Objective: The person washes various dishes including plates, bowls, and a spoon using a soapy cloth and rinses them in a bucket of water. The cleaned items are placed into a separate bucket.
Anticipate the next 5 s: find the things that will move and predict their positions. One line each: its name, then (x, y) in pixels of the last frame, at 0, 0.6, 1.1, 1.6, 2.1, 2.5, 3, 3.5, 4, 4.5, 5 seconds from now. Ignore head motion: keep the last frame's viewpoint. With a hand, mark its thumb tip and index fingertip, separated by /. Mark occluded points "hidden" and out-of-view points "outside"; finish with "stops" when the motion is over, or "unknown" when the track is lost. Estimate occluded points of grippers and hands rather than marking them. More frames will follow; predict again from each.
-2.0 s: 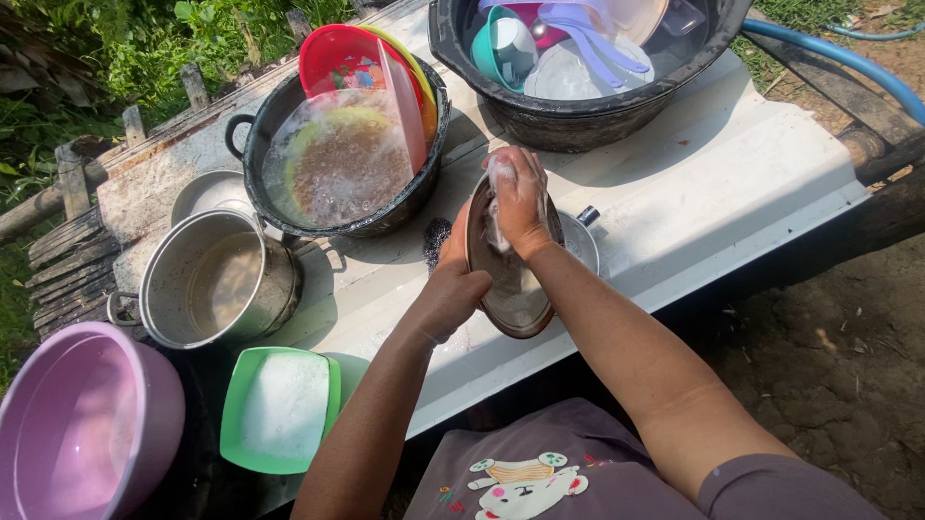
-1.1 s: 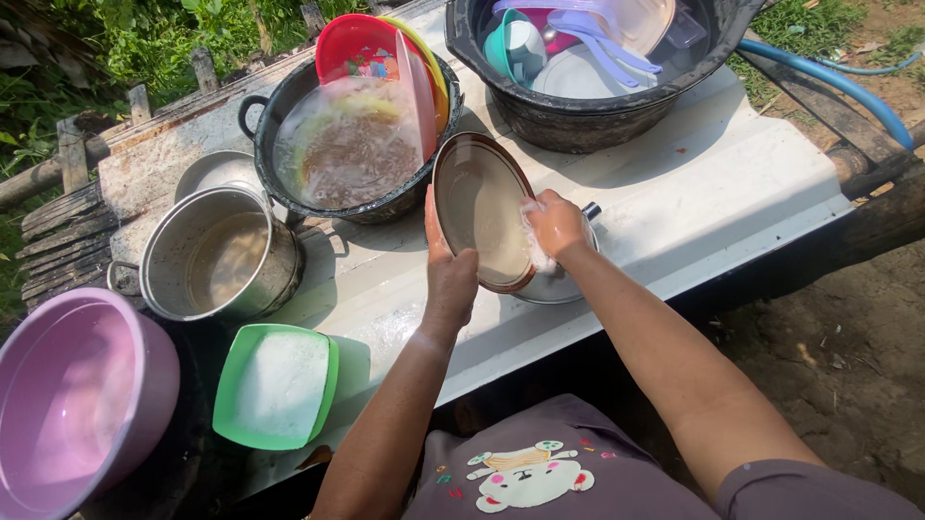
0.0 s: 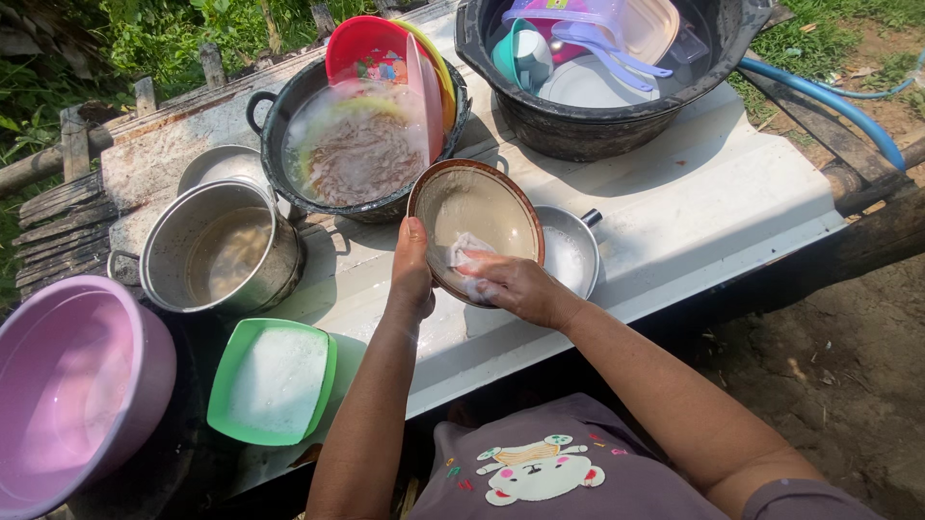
beige plate with brown rim: (476, 228) (507, 193) (493, 240) (510, 213) (486, 197) (484, 198) (379, 124) (401, 149) (366, 179) (374, 171) (398, 21)
soapy white cloth: (471, 263) (611, 166) (488, 186) (554, 131) (548, 188) (535, 193) hidden hidden hidden hidden hidden
left hand: (415, 217)/(439, 213) (449, 212)/(441, 193) (486, 226)/(491, 198) (489, 248)/(490, 220) (434, 210)/(447, 192) (450, 207)/(461, 195) (377, 185)/(376, 173) (394, 179)/(383, 171) (379, 165)/(386, 160) (352, 145)/(334, 128) (354, 114)/(353, 111)
right hand: (479, 274)/(465, 245) (576, 179)/(566, 154) (476, 161)/(500, 144) (522, 109)/(525, 123) (551, 163)/(549, 162) (529, 168)/(550, 156) (426, 199)/(439, 153) (422, 145)/(428, 121) (408, 174)/(430, 167) (415, 158)/(425, 148) (466, 35)/(472, 22)

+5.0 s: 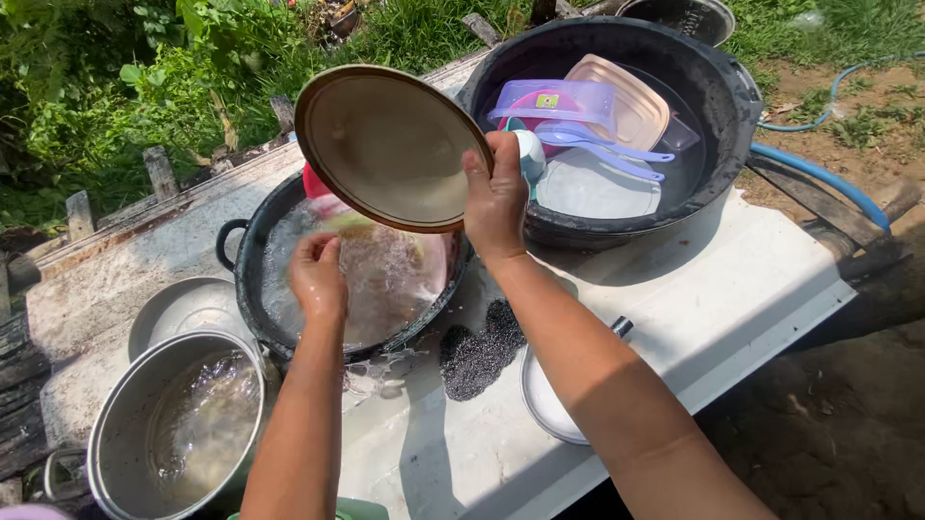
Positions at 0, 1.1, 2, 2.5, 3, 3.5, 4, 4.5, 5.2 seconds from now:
beige plate with brown rim: (393, 149) (626, 174) stops
left hand: (335, 230)/(333, 225) (474, 275)/(450, 258) (472, 274)/(448, 257) (472, 280)/(447, 264) (473, 280)/(449, 262) (473, 279)/(449, 261) (472, 281)/(449, 264) (473, 281)/(447, 267) (477, 272)/(448, 258)
right hand: (473, 157)/(479, 144) (550, 248)/(575, 195) (552, 248)/(576, 195) (547, 259)/(572, 203) (547, 261)/(573, 203) (548, 260)/(573, 203) (546, 261)/(571, 202) (547, 261)/(571, 202) (550, 257)/(579, 197)

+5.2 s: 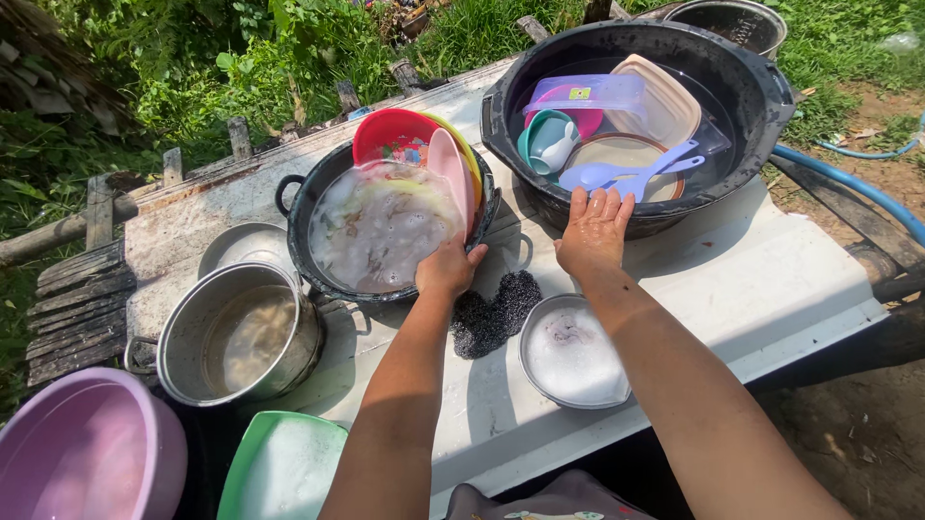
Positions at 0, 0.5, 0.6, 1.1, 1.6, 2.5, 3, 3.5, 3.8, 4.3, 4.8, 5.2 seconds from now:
soapy white cloth: hidden hidden hidden hidden hidden (553, 342) (565, 342) (565, 323) (556, 344) (546, 352) (553, 343) (531, 344)
metal spoon: hidden hidden hidden hidden hidden (548, 309) (562, 356) (565, 365) (538, 370) hidden hidden hidden
left hand: (484, 247)/(461, 235) (481, 262)/(460, 236) (474, 270)/(459, 232) (392, 271)/(383, 263) (433, 259)/(443, 244) (534, 329)/(538, 299) (546, 356)/(557, 344) (545, 367)/(548, 359) (522, 374)/(531, 352) (543, 376)/(550, 361) (545, 367)/(557, 356) (541, 376)/(549, 373)
right hand: (554, 241)/(585, 186) (557, 242)/(586, 186) (557, 243)/(586, 187) (568, 240)/(595, 183) (568, 244)/(595, 190) (555, 338)/(559, 319) (560, 331)/(571, 313) (559, 320)/(571, 313) (554, 346)/(555, 329) (555, 338)/(559, 327) (535, 331)/(543, 334) (531, 325)/(547, 324)

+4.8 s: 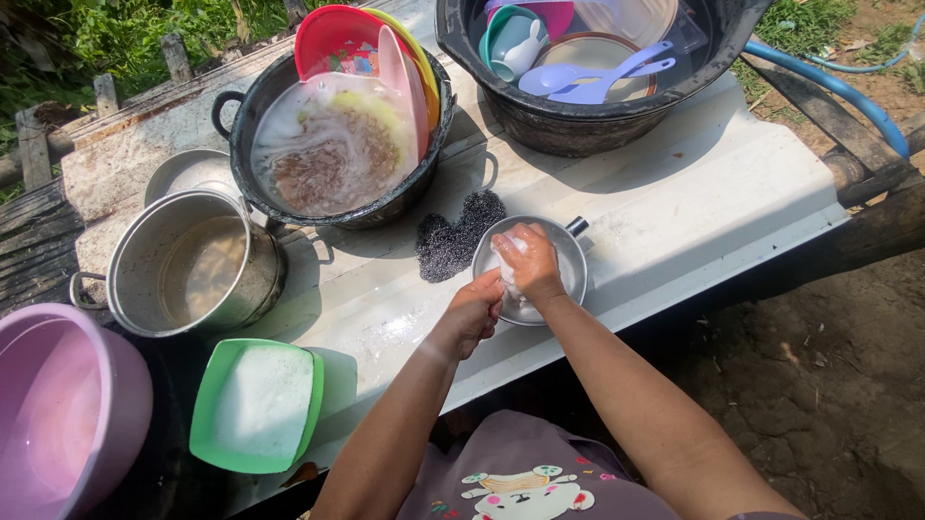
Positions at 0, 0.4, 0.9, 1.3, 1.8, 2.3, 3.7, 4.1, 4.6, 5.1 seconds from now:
soapy white cloth: (507, 260) (487, 264) (521, 260) (520, 262) (507, 285) hidden hidden (513, 274) (520, 256) (426, 227)
metal spoon: hidden hidden (498, 269) (512, 272) (410, 211) (357, 204) (590, 72) stops
amber-brown plate: hidden hidden hidden hidden hidden hidden (353, 157) (365, 171) (304, 161) (451, 220)
left hand: (501, 284)/(513, 275) (497, 294)/(506, 291) (493, 287)/(506, 280) (500, 266)/(495, 251) (361, 164)/(370, 159) (333, 183)/(340, 190) (383, 172)/(370, 142) (321, 185)/(294, 180) (283, 174)/(260, 146) (364, 201)/(408, 197)
right hand: (489, 249)/(498, 252) (486, 244)/(503, 244) (508, 223)/(504, 226) (504, 249)/(494, 247) (487, 272)/(488, 276) (374, 198)/(369, 177) (505, 117)/(531, 70) (512, 307)/(492, 269) (526, 237)/(511, 228) (436, 209)/(434, 192)

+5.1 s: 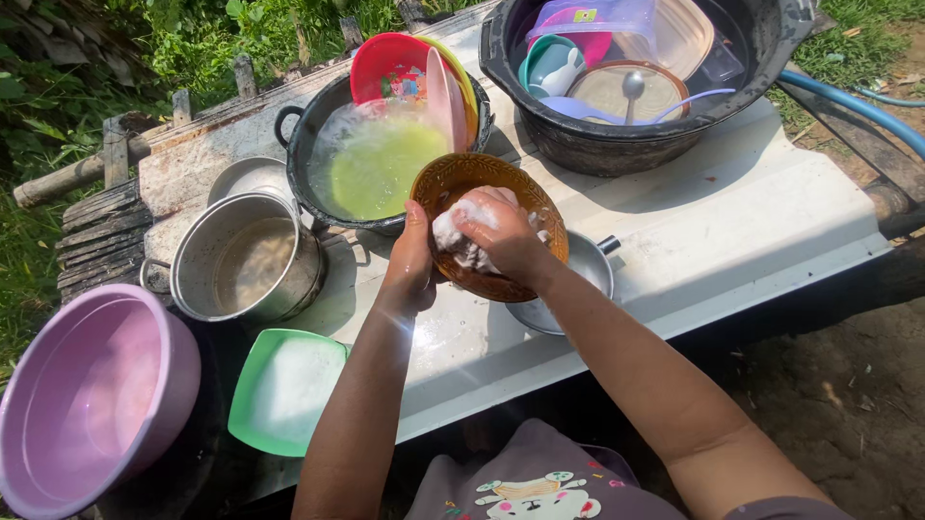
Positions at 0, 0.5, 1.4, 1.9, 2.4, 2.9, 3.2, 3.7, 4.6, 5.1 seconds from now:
soapy white cloth: (465, 231) (514, 212) (490, 232) (478, 224) (520, 236) (492, 229) (482, 266) (468, 236) (480, 264) (491, 280)
amber-brown plate: (488, 227) (529, 274) (526, 281) (529, 283) (475, 249) (466, 262) (459, 248) (516, 269) (459, 239) (458, 251)
left hand: (410, 204)/(449, 204) (463, 238)/(485, 234) (458, 250)/(472, 241) (500, 310)/(488, 256) (465, 298)/(431, 240) (406, 266)/(429, 245) (396, 247)/(428, 229) (442, 250)/(464, 238) (402, 237)/(410, 214) (405, 243)/(421, 221)
right hand: (475, 215)/(474, 199) (508, 215)/(502, 180) (489, 231)/(475, 207) (480, 209)/(484, 211) (520, 203)/(528, 203) (478, 262)/(461, 229) (480, 273)/(468, 258) (474, 246)/(469, 200) (483, 284)/(473, 251) (481, 280)/(461, 243)

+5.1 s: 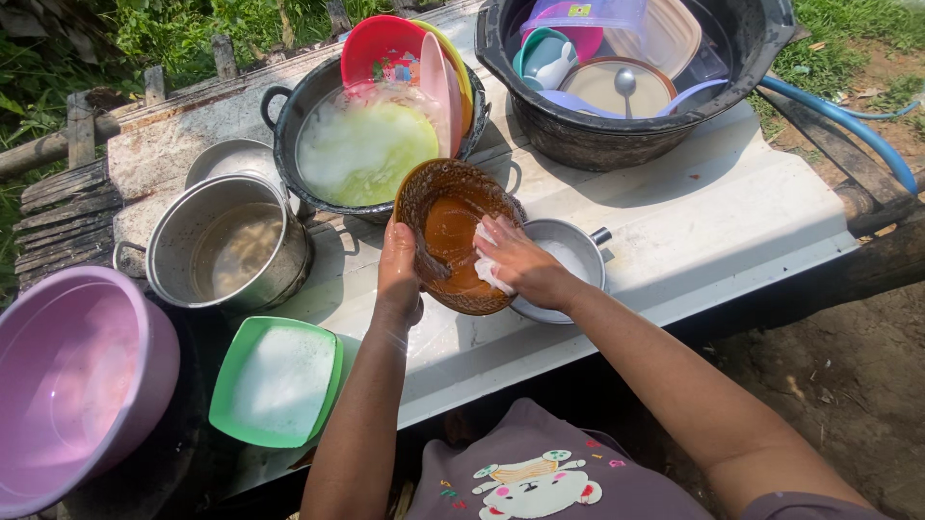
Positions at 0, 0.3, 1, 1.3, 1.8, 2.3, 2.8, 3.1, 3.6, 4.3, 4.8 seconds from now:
soapy white cloth: (491, 266) (468, 274) (581, 180) (435, 205) (516, 134) (476, 202) hidden hidden hidden hidden hidden
amber-brown plate: (460, 235) (466, 222) (472, 194) (478, 185) (480, 211) (436, 199) (382, 148) (407, 121) (395, 155) (396, 161) (381, 59)
left hand: (408, 226)/(422, 205) (412, 209)/(425, 189) (401, 210)/(404, 180) (451, 218)/(447, 174) (462, 260)/(458, 222) (385, 217)/(405, 198) (364, 175)/(365, 160) (431, 169)/(430, 137) (408, 177)/(408, 174) (370, 132)/(367, 96) (320, 38)/(312, 36)
right hand: (480, 265)/(461, 228) (472, 268)/(453, 244) (561, 160)/(542, 149) (453, 185)/(457, 156) (489, 125)/(488, 151) (487, 158)/(502, 130) (479, 224)/(495, 200) (410, 127)/(422, 101) (431, 175)/(441, 170) (428, 147)/(436, 142) (430, 56)/(431, 42)

